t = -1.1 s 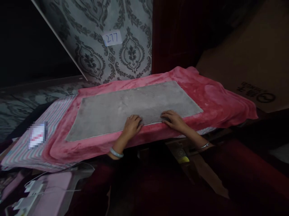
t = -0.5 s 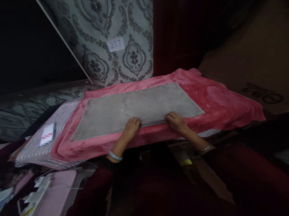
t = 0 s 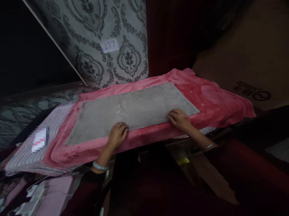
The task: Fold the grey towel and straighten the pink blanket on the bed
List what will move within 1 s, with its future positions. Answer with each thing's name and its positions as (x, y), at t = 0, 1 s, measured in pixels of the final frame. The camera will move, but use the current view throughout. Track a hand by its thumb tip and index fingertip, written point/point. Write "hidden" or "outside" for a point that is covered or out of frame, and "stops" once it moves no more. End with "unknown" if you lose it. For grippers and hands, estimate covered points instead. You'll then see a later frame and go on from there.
left hand: (127, 128)/(130, 126) (140, 120)/(139, 112)
right hand: (167, 116)/(165, 115) (157, 111)/(155, 105)

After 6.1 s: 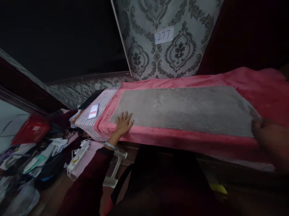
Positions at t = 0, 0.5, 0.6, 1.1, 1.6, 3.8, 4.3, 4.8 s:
grey towel: (177, 109) (172, 107) (170, 106) (173, 107) (173, 107) (190, 105) (191, 106) (195, 106)
left hand: (133, 121)/(131, 114) (138, 114)/(137, 108) (139, 115)/(138, 108) (146, 116)/(145, 109) (153, 99)/(152, 94) (153, 100)/(153, 97) (151, 107)/(149, 104) (155, 108)/(151, 104)

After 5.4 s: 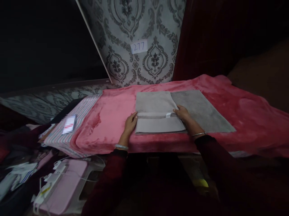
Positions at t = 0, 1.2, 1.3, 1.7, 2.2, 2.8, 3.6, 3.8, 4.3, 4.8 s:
left hand: (137, 117)/(138, 113) (137, 113)/(136, 109) (137, 109)/(136, 105) (136, 104)/(136, 100) (149, 102)/(147, 98) (160, 128)/(163, 118) (160, 136)/(164, 124) (154, 140)/(156, 125) (153, 143)/(156, 129) (165, 141)/(170, 125)
right hand: (173, 110)/(171, 106) (171, 100)/(172, 95) unknown

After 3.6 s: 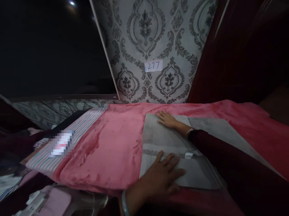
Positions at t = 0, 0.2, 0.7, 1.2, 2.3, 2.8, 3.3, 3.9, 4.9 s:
grey towel: (186, 145) (186, 145) (186, 145) (186, 145) (188, 144) (183, 145) (175, 147) (178, 143) (174, 145)
left hand: (180, 191)/(185, 170) (168, 194)/(173, 168) (165, 193)/(172, 172) (186, 199)/(195, 174) (197, 194)/(210, 180) (203, 193)/(202, 169) (169, 142)/(164, 134) (174, 142)/(170, 142) (197, 139)/(200, 131)
right hand: (156, 123)/(153, 117) (147, 139)/(141, 133) (144, 119)/(141, 115) (168, 138)/(162, 129) (251, 148)/(250, 140) unknown

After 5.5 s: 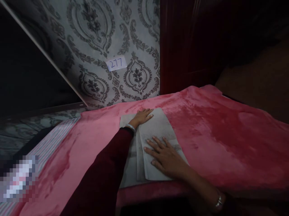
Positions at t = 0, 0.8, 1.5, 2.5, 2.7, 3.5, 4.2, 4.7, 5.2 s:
grey towel: (149, 141) (149, 141) (149, 145) (121, 82) (129, 149) (140, 167) (141, 167) (141, 160) (122, 145)
left hand: (152, 116)/(153, 110) (151, 123)/(151, 115) (128, 116)/(125, 112) (89, 95)/(86, 87) (90, 149)/(95, 133) outside/(132, 207) (129, 199)/(133, 197) (115, 187)/(121, 176) (92, 163)/(90, 147)
right hand: (151, 162)/(143, 149) (146, 178)/(136, 162) (168, 124)/(166, 117) (156, 77)/(160, 63) (173, 152)/(168, 135) (173, 179)/(171, 156) (182, 175)/(183, 177) (165, 141)/(162, 142) unknown

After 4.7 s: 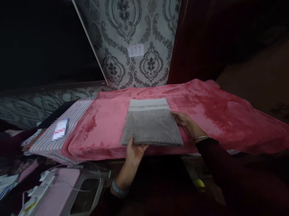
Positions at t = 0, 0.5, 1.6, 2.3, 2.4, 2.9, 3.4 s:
grey towel: (151, 122) (142, 105) (147, 116) stops
left hand: (133, 134)/(136, 131) (124, 112)/(121, 104) (135, 132)/(137, 132) (157, 132)/(155, 123) (157, 132)/(155, 123) (156, 140)/(161, 131) (156, 142)/(160, 134)

